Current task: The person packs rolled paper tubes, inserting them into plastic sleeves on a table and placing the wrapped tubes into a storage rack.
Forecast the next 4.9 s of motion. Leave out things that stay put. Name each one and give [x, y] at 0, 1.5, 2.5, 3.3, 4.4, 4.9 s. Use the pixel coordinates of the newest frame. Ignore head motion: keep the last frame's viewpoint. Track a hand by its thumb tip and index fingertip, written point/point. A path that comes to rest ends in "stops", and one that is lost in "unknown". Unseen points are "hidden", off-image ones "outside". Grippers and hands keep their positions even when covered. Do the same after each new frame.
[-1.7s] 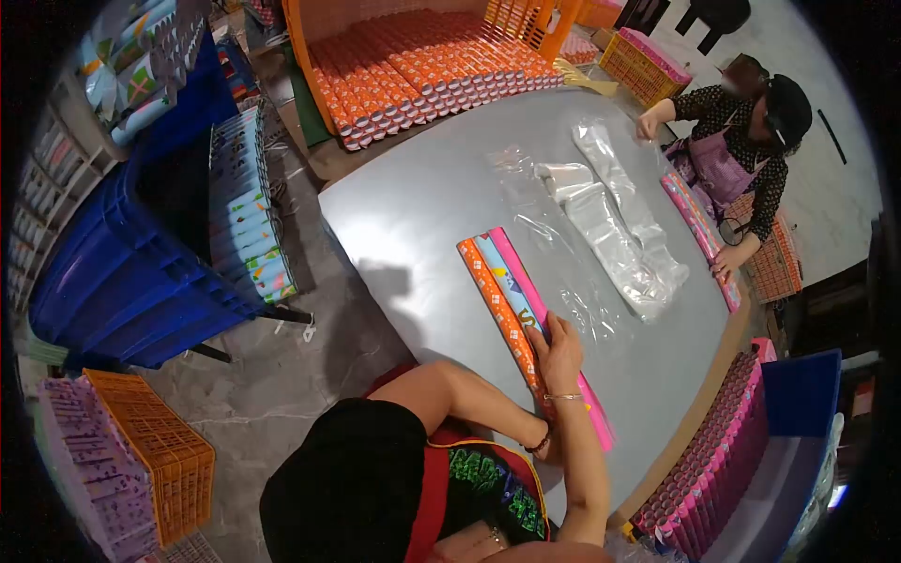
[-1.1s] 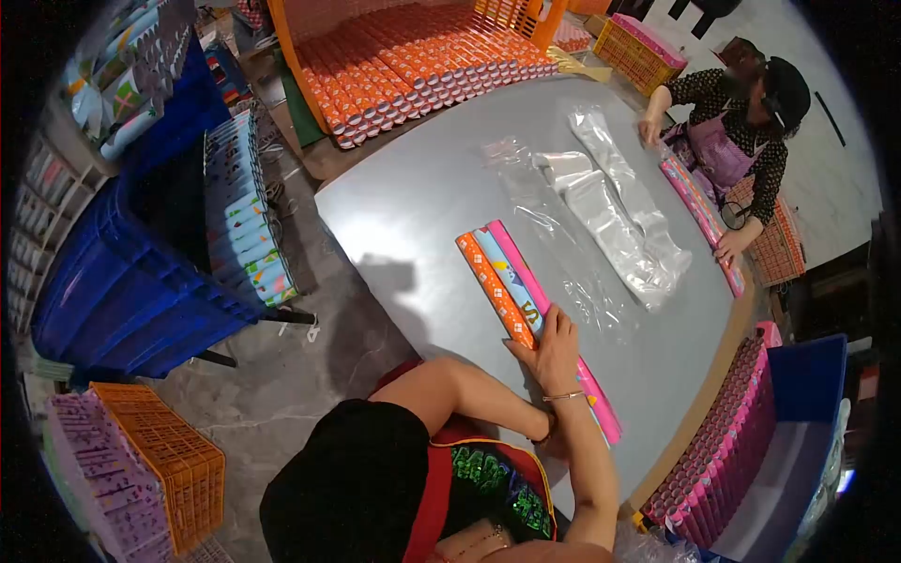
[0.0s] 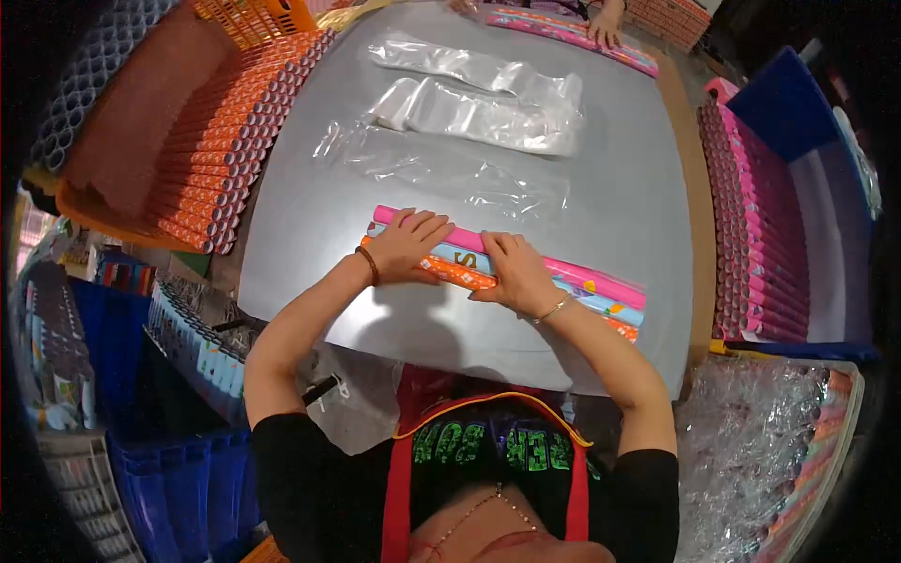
bundle of pink, blue and orange paper tubes: [504, 272] [585, 292] [588, 307] [591, 298] stops
clear plastic sleeve: [439, 172] [452, 175] [379, 192] [385, 178] [385, 190] [365, 235]
left hand: [434, 283]/[452, 227] [471, 217]/[473, 183] [487, 233]/[459, 201] [463, 241]/[466, 228] [453, 278]/[452, 251] [467, 278]/[470, 255]
right hand: [478, 297]/[485, 234] [496, 302]/[512, 251] [515, 312]/[529, 269] [523, 301]/[535, 257] stops

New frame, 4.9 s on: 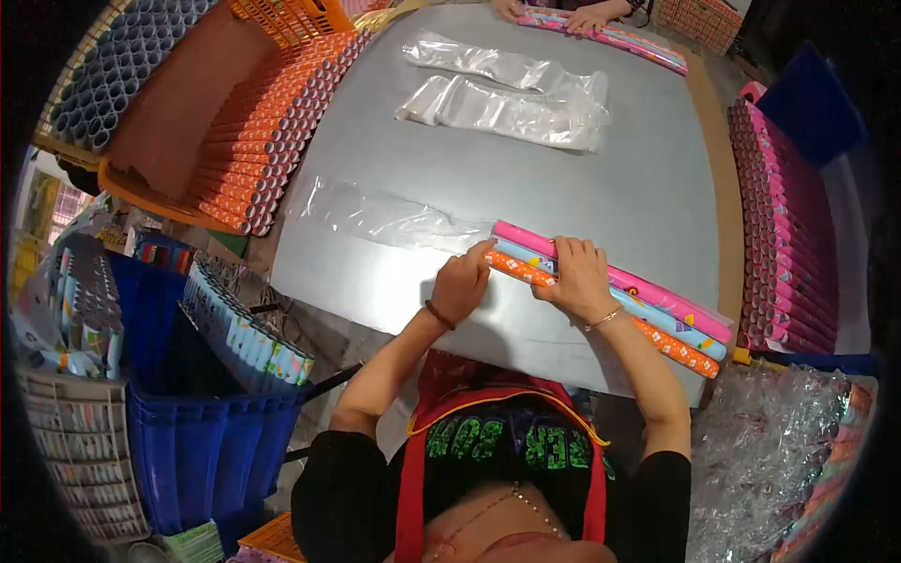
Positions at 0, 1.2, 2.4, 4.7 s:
bundle of pink, blue and orange paper tubes: [612, 294] [610, 295] [604, 304] [504, 272]
clear plastic sleeve: [394, 221] [392, 243] [391, 267] [474, 263]
left hand: [488, 265]/[491, 242] [492, 270]/[511, 207] [487, 284]/[519, 238] [543, 314]/[591, 273]
right hand: [541, 284]/[557, 242] [542, 285]/[556, 254] [511, 293]/[525, 259] unknown

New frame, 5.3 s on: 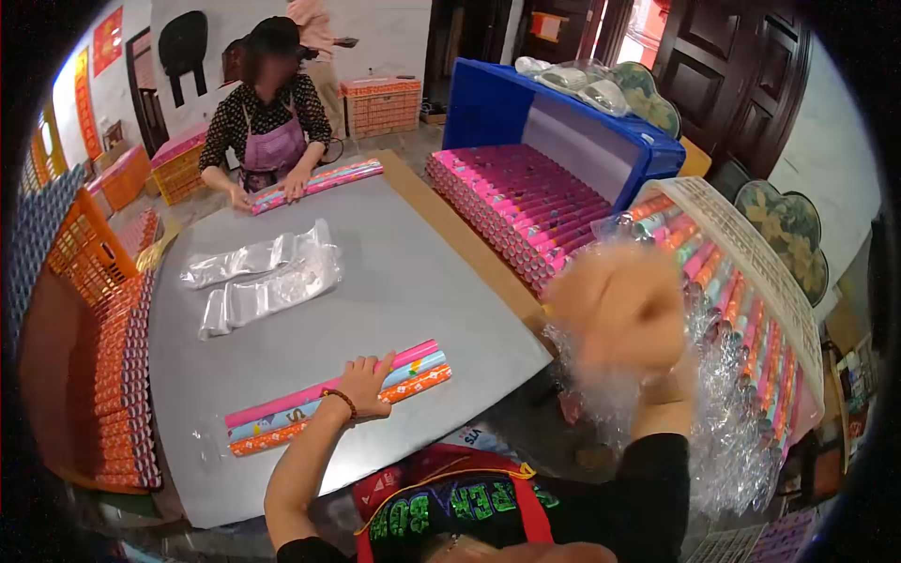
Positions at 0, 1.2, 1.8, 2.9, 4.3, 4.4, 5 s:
bundle of pink, blue and orange paper tubes: [341, 398] [342, 397] hidden [339, 399] [293, 414] stops
clear plastic sleeve: [321, 404] [325, 404] hidden [326, 404] [298, 413] [302, 412] [309, 409]
right hand: [629, 329]/[603, 315] [606, 435]/[637, 452] [588, 429]/[619, 408] unknown

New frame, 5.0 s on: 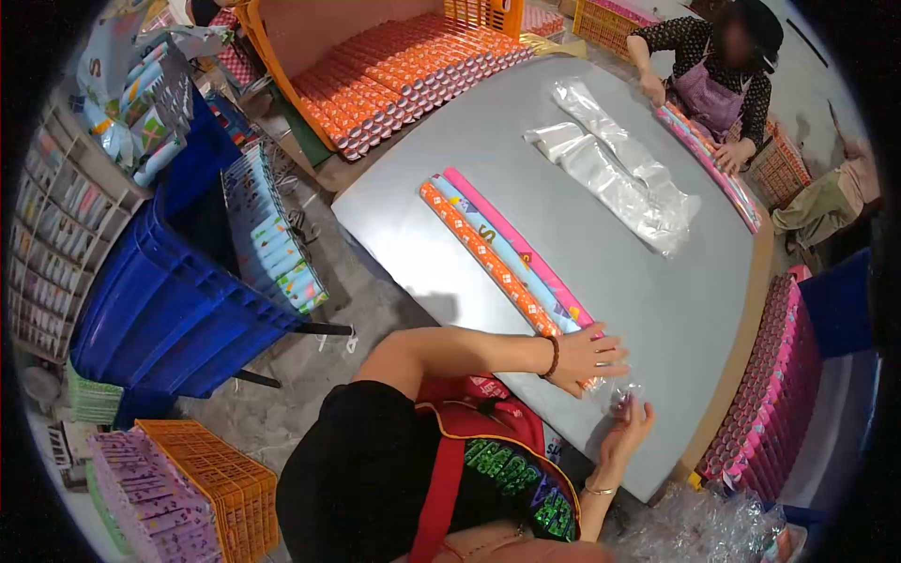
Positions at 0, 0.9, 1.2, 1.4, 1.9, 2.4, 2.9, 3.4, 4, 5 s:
bundle of pink, blue and orange paper tubes: [518, 267] [514, 267] [517, 267] [517, 269] [519, 268] [524, 276] stops
clear plastic sleeve: [532, 284] [527, 283] [530, 283] [529, 284] [531, 283] [539, 294] [547, 302] [546, 302] [543, 300] [537, 294]
left hand: [578, 398]/[627, 371] [592, 383]/[624, 365] [585, 394]/[629, 368] [585, 394]/[631, 371] [582, 405]/[632, 376] [579, 407]/[631, 377] [533, 353]/[570, 308] [533, 338]/[565, 312] stops
right hand: [634, 399]/[648, 397] [595, 387]/[596, 392] [609, 389]/[606, 391] [608, 384]/[607, 383] [617, 383]/[619, 373] [622, 401]/[631, 391] [637, 390]/[625, 392] [651, 393]/[640, 392] [631, 388]/[630, 375] [611, 371]/[600, 373]

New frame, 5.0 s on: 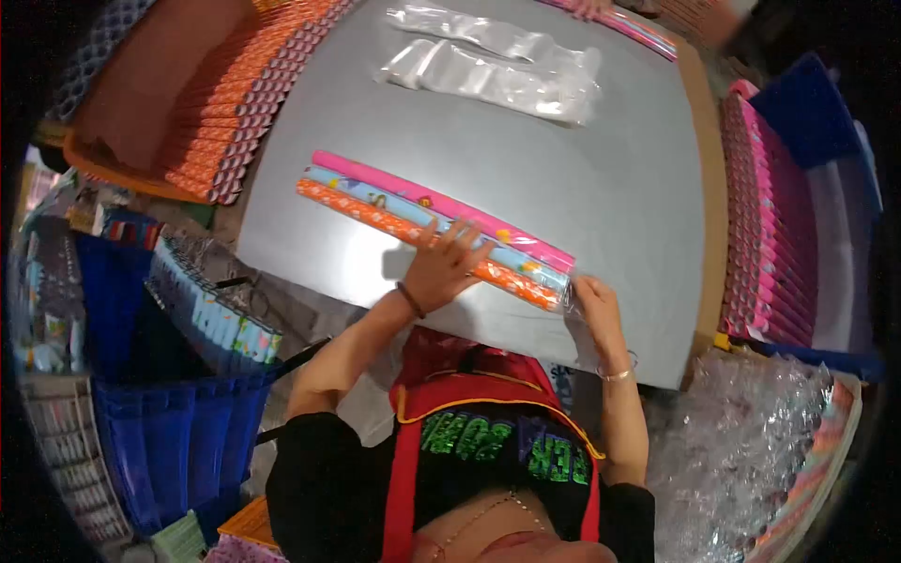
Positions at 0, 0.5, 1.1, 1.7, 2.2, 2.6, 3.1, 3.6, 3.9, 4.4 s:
bundle of pink, blue and orange paper tubes: [438, 228] [431, 221] [423, 215] [432, 221] [433, 221] [427, 217] stops
clear plastic sleeve: [453, 235] [446, 228] [440, 223] stops
right hand: [572, 280]/[563, 285] [573, 267]/[576, 270] [573, 260]/[579, 261] [565, 284]/[580, 284] [558, 283]/[580, 282] [562, 279]/[579, 268] [564, 277]/[583, 268] [560, 274]/[574, 259] stops

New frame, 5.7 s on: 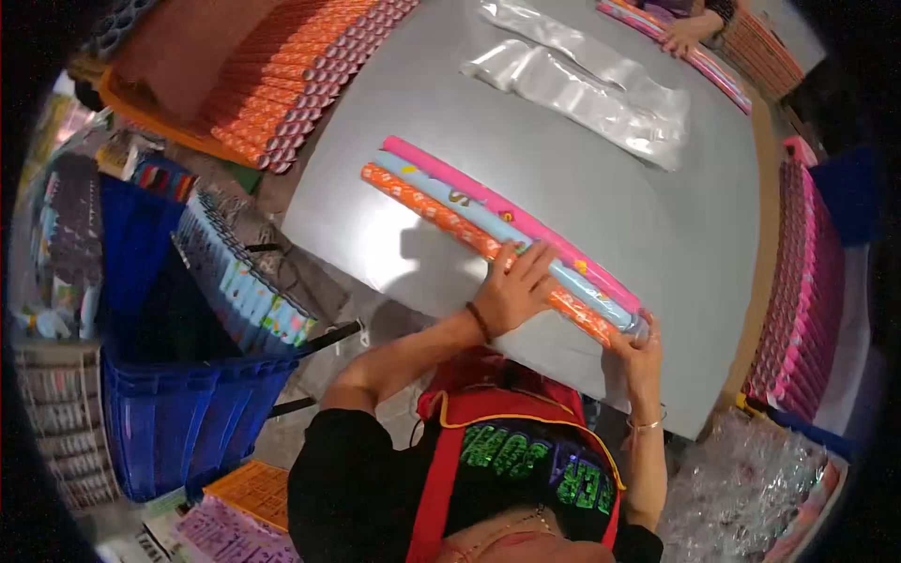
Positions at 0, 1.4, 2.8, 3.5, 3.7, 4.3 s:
clear plastic sleeve: [524, 249] [518, 240] [545, 258] [537, 253] [537, 251] [531, 243]
left hand: [550, 303]/[546, 278] [549, 301]/[562, 269] [531, 295]/[576, 239] [539, 289]/[570, 225] [467, 194]/[465, 156] [537, 328]/[546, 326]
right hand: [610, 334]/[635, 308] [617, 322]/[635, 301] [691, 349]/[704, 336] [630, 333]/[645, 298] [628, 336]/[647, 300] [636, 332]/[649, 301]

